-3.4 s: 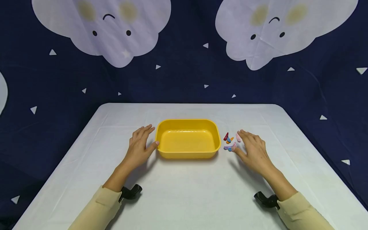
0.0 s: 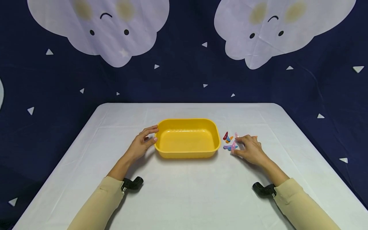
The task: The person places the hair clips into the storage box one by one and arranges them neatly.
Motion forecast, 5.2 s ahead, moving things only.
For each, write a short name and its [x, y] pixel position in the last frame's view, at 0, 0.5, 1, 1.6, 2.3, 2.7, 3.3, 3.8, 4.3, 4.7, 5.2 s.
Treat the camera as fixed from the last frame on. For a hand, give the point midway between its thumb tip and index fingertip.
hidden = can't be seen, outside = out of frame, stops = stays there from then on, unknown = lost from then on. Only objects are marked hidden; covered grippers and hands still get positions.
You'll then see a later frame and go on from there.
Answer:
pink hair clip: [233, 146] [234, 145] [234, 145] [234, 145] [234, 145] [234, 143] [231, 137] [224, 134] [210, 130] [198, 129] [186, 129]
right hand: [235, 145] [235, 146] [234, 146] [234, 146] [235, 145] [236, 144] [232, 138] [224, 134] [210, 131] [198, 130] [185, 129]

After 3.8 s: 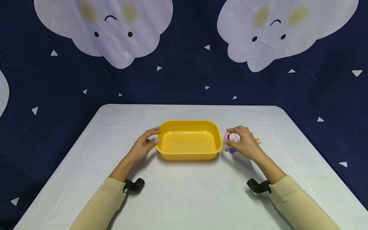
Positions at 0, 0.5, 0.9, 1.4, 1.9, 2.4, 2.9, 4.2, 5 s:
pink hair clip: [226, 136] [212, 132] [200, 131] [188, 130] [179, 130] [175, 131] [172, 131] [169, 135] [166, 142]
right hand: [226, 137] [212, 133] [200, 132] [187, 130] [179, 130] [175, 131] [171, 130] [169, 135] [165, 142]

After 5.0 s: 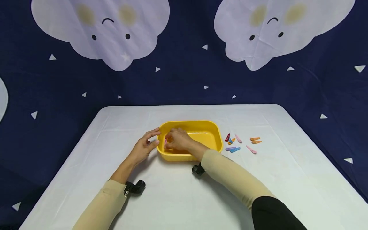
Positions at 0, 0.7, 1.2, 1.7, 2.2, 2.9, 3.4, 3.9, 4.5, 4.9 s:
right hand: [165, 143] [165, 145] [165, 145] [165, 145] [166, 142] [169, 135] [175, 132] [186, 132] [207, 128] [220, 127]

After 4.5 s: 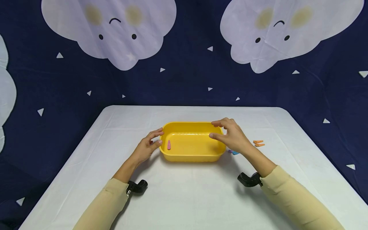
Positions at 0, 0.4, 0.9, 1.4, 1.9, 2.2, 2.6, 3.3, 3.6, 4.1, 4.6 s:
right hand: [211, 130] [224, 129] [230, 132] [230, 135] [231, 138] [231, 139] [231, 139] [231, 139] [231, 139] [232, 138] [231, 135]

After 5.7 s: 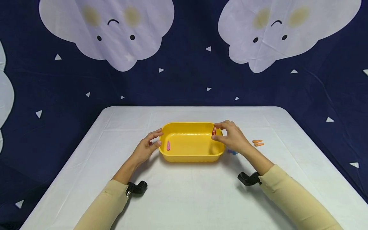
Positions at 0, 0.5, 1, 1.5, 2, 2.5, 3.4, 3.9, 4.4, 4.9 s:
red hair clip: [214, 131] [202, 131] [194, 130] [185, 131] [177, 134] [173, 135] [172, 138] [171, 142] stops
right hand: [213, 131] [202, 131] [193, 130] [184, 131] [176, 134] [172, 135] [171, 140] [171, 143] [170, 145] [170, 146]

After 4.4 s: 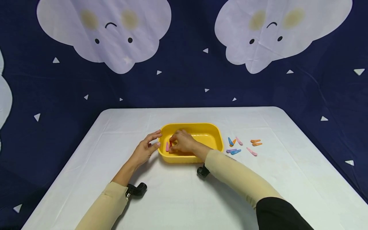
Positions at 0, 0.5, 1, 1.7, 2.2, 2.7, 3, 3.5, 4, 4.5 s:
right hand: [169, 146] [169, 147] [169, 147] [170, 143] [171, 140] [176, 134] [182, 131] [199, 127] [216, 126] [227, 128]

